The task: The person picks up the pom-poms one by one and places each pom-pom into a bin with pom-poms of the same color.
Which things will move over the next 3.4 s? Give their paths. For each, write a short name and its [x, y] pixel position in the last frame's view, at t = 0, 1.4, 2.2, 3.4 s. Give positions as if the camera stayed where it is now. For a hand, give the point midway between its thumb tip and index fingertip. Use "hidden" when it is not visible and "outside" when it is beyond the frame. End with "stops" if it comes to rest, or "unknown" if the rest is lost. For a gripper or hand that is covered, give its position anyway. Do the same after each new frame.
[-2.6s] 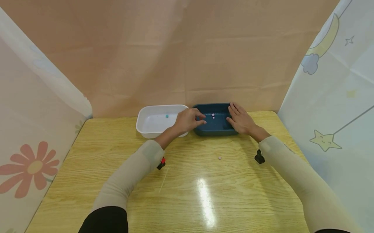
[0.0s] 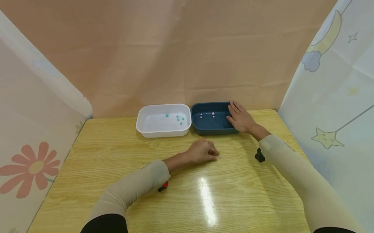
small pink pom-pom: [220, 157] [221, 157] [220, 157] [215, 143]
left hand: [222, 159] [225, 160] [224, 159] [219, 144]

